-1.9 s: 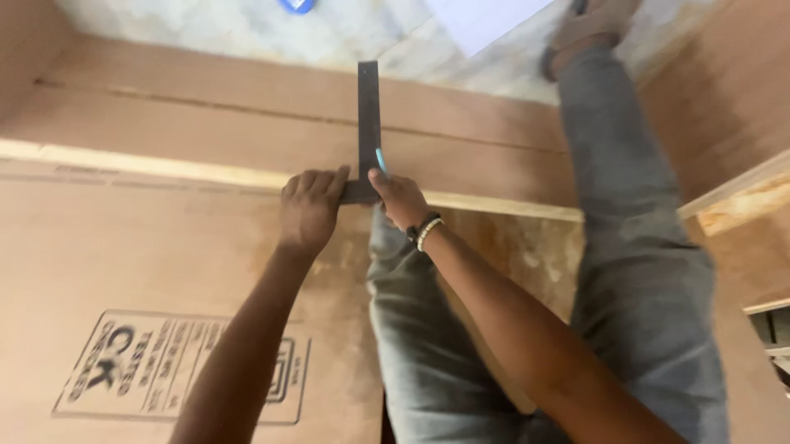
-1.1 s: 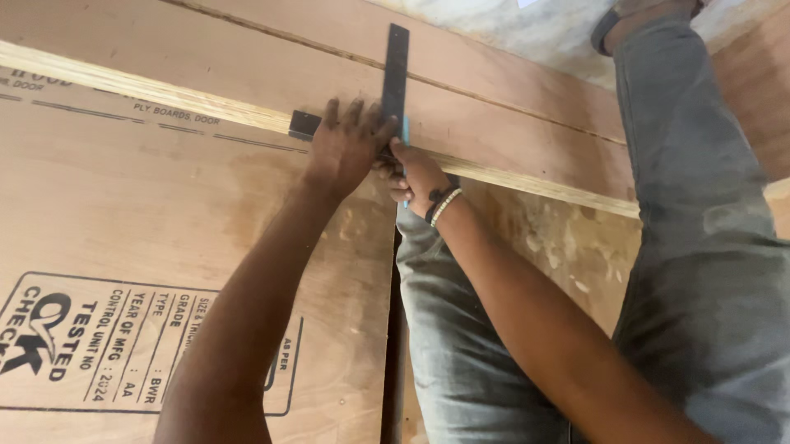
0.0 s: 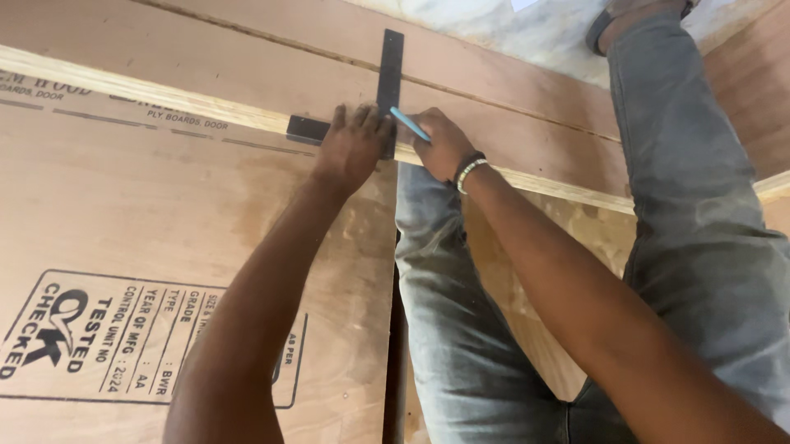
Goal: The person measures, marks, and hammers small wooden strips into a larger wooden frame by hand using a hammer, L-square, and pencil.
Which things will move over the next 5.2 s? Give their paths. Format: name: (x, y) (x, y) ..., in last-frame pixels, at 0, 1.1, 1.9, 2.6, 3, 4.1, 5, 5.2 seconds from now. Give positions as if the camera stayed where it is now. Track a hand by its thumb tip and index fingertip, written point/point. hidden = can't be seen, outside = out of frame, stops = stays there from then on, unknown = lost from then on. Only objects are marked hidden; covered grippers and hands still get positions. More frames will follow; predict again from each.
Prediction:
light blue pencil: (411, 125) (409, 123) (455, 83) (424, 34) (429, 50) (429, 93) (427, 111) (426, 86)
left hand: (377, 162)/(387, 114) (375, 148)/(385, 115) (376, 139)/(384, 107) (377, 140)/(384, 109) (379, 139)/(385, 108) stops
right hand: (417, 139)/(404, 121) (419, 139)/(403, 120) (435, 84)/(427, 87) (418, 31)/(413, 32) (420, 45)/(414, 53) (419, 81)/(420, 88) (418, 103)/(410, 104) (418, 84)/(408, 87)

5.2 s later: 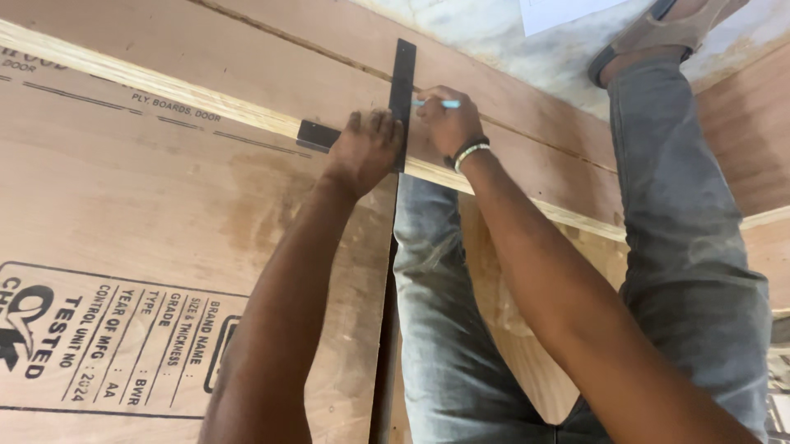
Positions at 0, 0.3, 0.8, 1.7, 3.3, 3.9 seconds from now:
black metal L-square: (400, 113) (398, 106) (372, 65) (580, 129) outside hidden
light blue pencil: (437, 104) (476, 190) hidden hidden hidden hidden
left hand: (387, 147)/(394, 118) (385, 144)/(391, 124) (368, 184)/(361, 163) (636, 299)/(644, 278) (166, 45)/(156, 69) outside/(2, 238)
right hand: (429, 100)/(418, 102) (458, 190)/(446, 179) (642, 160)/(639, 114) outside outside outside

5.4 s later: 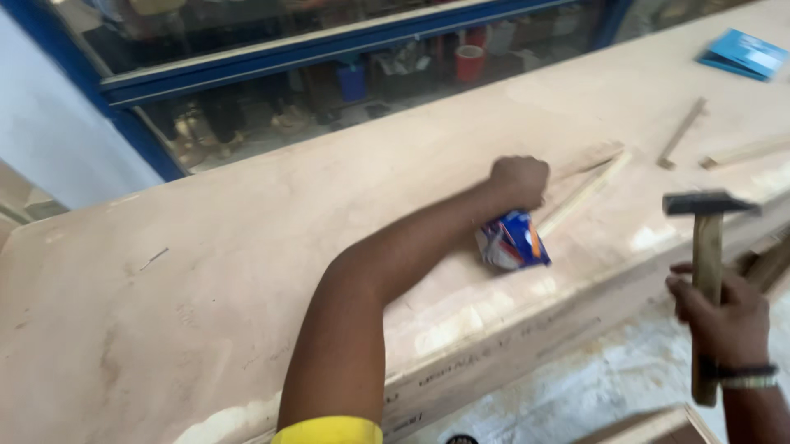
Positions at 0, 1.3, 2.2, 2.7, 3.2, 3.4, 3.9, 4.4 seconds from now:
wooden-handled hammer: (707, 277) outside outside outside outside outside outside outside
bunch of small plywood strips: (574, 183) outside outside outside outside outside outside outside
left hand: (541, 199)/(534, 188) (723, 266)/(756, 241) outside outside outside outside outside outside
right hand: (673, 281)/(680, 279) outside outside outside outside outside outside outside

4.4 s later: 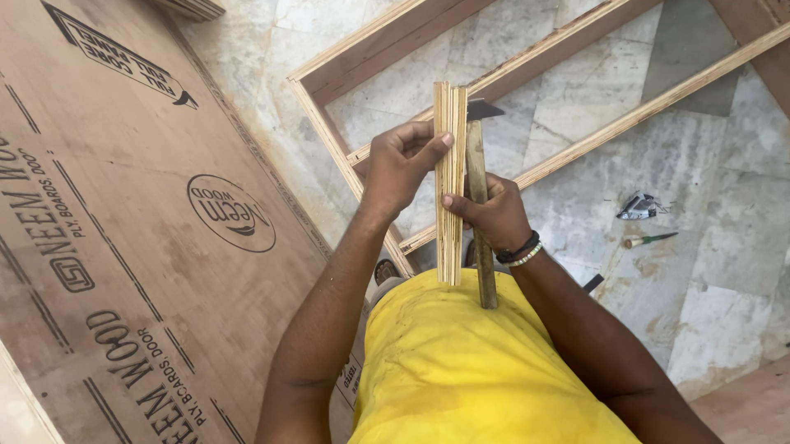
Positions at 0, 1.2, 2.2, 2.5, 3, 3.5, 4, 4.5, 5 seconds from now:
wooden-handled hammer: (479, 197) (548, 213) (568, 260) (571, 269) (577, 263) (585, 282) (582, 275) (521, 175) (505, 155)
bunch of small plywood strips: (451, 180) (479, 239) (485, 249) (485, 253) (487, 250) (483, 247) (482, 240) (476, 197) (457, 199)
left hand: (447, 139)/(445, 135) (478, 251)/(472, 217) (487, 270)/(486, 237) (488, 276)/(489, 242) (488, 273)/(485, 236) (488, 271)/(482, 239) (485, 265)/(482, 236) (493, 226)/(470, 199) (465, 270)/(449, 241)
right hand: (445, 199)/(451, 194) (487, 257)/(489, 223) (497, 277)/(504, 248) (497, 280)/(503, 255) (495, 271)/(500, 245) (477, 268)/(498, 251) (490, 272)/(503, 249) (495, 193)/(489, 173) (497, 157)/(482, 157)

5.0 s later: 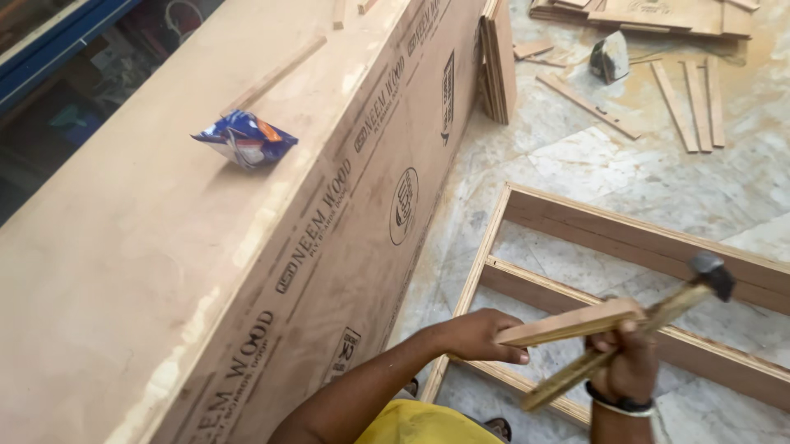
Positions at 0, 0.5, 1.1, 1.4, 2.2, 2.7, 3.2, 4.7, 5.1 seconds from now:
wooden-handled hammer: (636, 333) outside outside outside outside outside outside outside outside
bunch of small plywood strips: (570, 324) (462, 374) (391, 393) (409, 422) outside outside outside hidden outside
left hand: (527, 368)/(530, 347) (436, 385)/(439, 381) (378, 389)/(370, 382) (393, 411)/(383, 409) outside outside outside outside outside
right hand: (629, 327)/(615, 320) outside outside outside outside outside outside outside outside

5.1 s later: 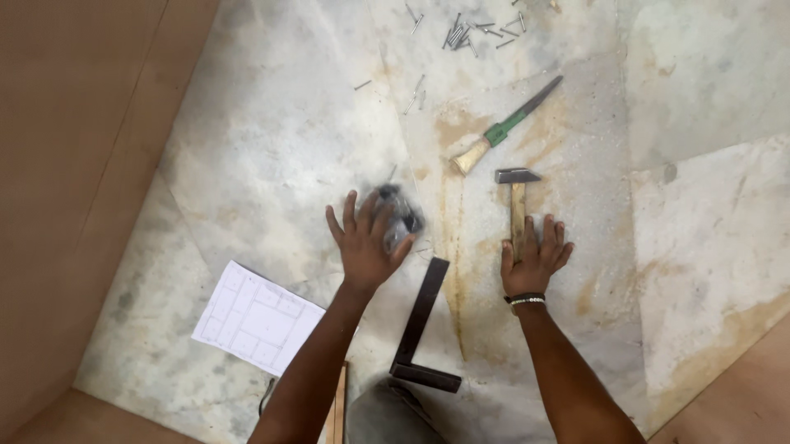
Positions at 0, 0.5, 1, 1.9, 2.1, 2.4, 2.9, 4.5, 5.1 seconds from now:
wooden-handled hammer: (518, 222) (520, 216) (519, 215) (520, 215) (520, 214) (521, 216) (520, 210) (523, 206) (496, 394)
black and silver plastic packet: (395, 215) (380, 230) stops
small bunch of metal nails: (458, 35) (460, 41) (417, 156) (400, 165) (400, 158) (416, 191) (394, 195) hidden hidden
left hand: (411, 228)/(395, 195) (456, 69)/(466, 56) (408, 165)/(412, 159) (402, 166)/(394, 155) (402, 163)/(401, 161) (416, 194)/(413, 193) (392, 192)/(398, 186) (249, 432)/outside outside
right hand: (506, 240)/(529, 218) (507, 239)/(531, 217) (504, 240)/(529, 217) (506, 237)/(530, 216) (506, 237)/(530, 216) (507, 239)/(531, 218) (507, 241)/(529, 219) (515, 229)/(539, 213) (480, 386)/(484, 392)

